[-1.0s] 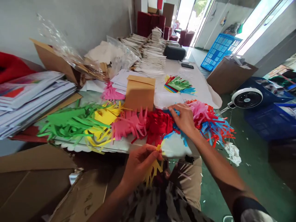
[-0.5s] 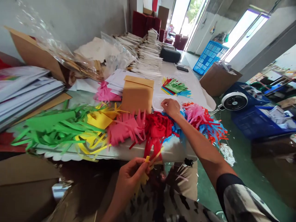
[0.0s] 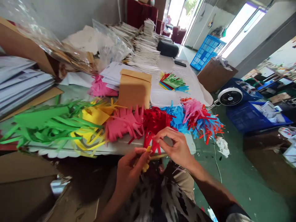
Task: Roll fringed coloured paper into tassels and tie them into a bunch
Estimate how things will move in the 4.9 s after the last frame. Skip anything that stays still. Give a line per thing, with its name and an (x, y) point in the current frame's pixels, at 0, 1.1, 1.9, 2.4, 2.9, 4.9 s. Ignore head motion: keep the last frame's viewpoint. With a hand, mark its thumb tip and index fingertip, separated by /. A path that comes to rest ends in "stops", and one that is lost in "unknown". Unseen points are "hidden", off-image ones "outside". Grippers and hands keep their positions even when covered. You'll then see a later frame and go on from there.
yellow paper tassel: (147, 158) (161, 168) (162, 173) (160, 173) (160, 167) hidden
left hand: (148, 152)/(150, 154) (167, 163)/(168, 166) (172, 166)/(174, 166) (171, 166)/(173, 167) (171, 165)/(175, 164) (157, 148)/(157, 149)
right hand: (158, 138)/(156, 141) (175, 159)/(175, 162) (177, 165)/(178, 166) (175, 165)/(175, 164) (176, 161)/(176, 165) unknown

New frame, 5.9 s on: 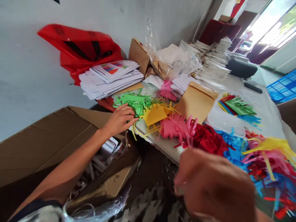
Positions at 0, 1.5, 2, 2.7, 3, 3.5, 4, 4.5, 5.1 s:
yellow fringed paper sheet: hidden (149, 111) (149, 109) (154, 108) (162, 105) (222, 93) (249, 183) outside outside
stack of yellow fringed paper: (155, 115) (149, 117) (150, 117) (150, 119) (150, 119) (154, 112) (150, 113) stops
left hand: (138, 120)/(132, 124) (143, 115)/(143, 115) (144, 115)/(142, 114) (143, 114)/(138, 110) (140, 115)/(138, 112) (141, 118)/(145, 115) (253, 201)/(252, 181) outside outside

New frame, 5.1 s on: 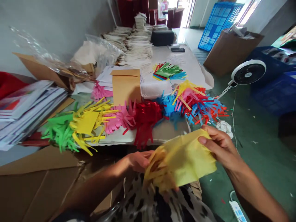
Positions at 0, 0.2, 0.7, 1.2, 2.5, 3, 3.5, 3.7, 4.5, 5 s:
yellow fringed paper sheet: (183, 160) (172, 139) (165, 137) (164, 137) (163, 134) (164, 135) (163, 133) (163, 134) (166, 133) (167, 135)
left hand: (147, 164)/(164, 163) (139, 143)/(150, 142) (171, 157)/(173, 137) (163, 146)/(169, 140) (153, 132)/(154, 127) (160, 146)/(165, 140) (163, 147)/(168, 140) (154, 140)/(157, 139) (167, 143)/(168, 136) (162, 150)/(165, 141)
right hand: (198, 139)/(198, 143) (192, 130)/(196, 135) (176, 130)/(181, 134) (178, 148)/(171, 140) (175, 132)/(179, 138) (175, 133)/(180, 136) (177, 146)/(171, 136) (173, 147)/(170, 137) (174, 142)/(168, 136) (177, 147)/(173, 139)

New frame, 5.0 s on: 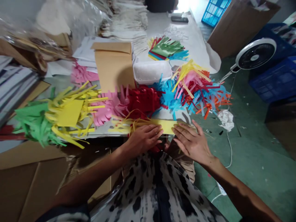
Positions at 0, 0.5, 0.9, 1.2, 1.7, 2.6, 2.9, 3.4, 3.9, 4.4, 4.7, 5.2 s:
left hand: (160, 142)/(163, 133) (161, 137)/(161, 130) (152, 127)/(150, 130) (149, 125)/(146, 128) (157, 131)/(161, 129) (147, 129)/(148, 131) (164, 131)/(162, 129) (163, 131)/(161, 130) (163, 129)/(161, 128) (153, 124)/(151, 126) (152, 124)/(150, 125) (154, 128)/(158, 127)
right hand: (175, 139)/(171, 131) (175, 135)/(171, 134) (174, 129)/(175, 130) (172, 125)/(176, 128) (170, 132)/(164, 128) (175, 130)/(170, 128) (172, 129)/(172, 127) (174, 128)/(173, 127) (171, 129)/(171, 126) (172, 124)/(174, 125) (171, 123)/(175, 123) (173, 130)/(167, 127)

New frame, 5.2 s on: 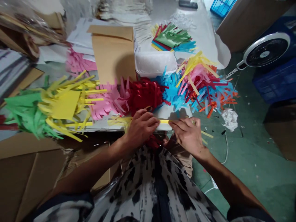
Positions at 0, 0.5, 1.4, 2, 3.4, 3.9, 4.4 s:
yellow fringed paper sheet: (164, 121) (168, 121) (166, 120) (165, 120) (161, 130) (159, 137) (160, 135)
left hand: (155, 125)/(159, 124) (162, 127)/(163, 125) (161, 121)/(160, 122) (156, 118)/(153, 119) (158, 137)/(161, 134) (161, 137)/(162, 142) (166, 134)/(161, 135)
right hand: (174, 128)/(169, 124) (180, 126)/(176, 124) (168, 122)/(168, 120) (173, 120)/(175, 121) (165, 137)/(160, 132) (167, 139)/(159, 136) (168, 122)/(165, 123)

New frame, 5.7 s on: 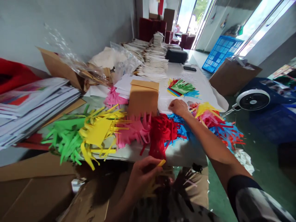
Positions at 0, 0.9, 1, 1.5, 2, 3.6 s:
yellow fringed paper sheet: (156, 171) (164, 179) (165, 183) (161, 188) (165, 185) hidden
left hand: (164, 168)/(162, 167) (171, 180)/(172, 182) (172, 184)/(175, 186) (175, 191)/(180, 192) (177, 189)/(178, 188) (52, 138)/(56, 135)
right hand: (170, 108)/(170, 107) (180, 178)/(179, 179) (182, 182)/(180, 182) (186, 190)/(183, 192) (187, 186)/(185, 188) unknown

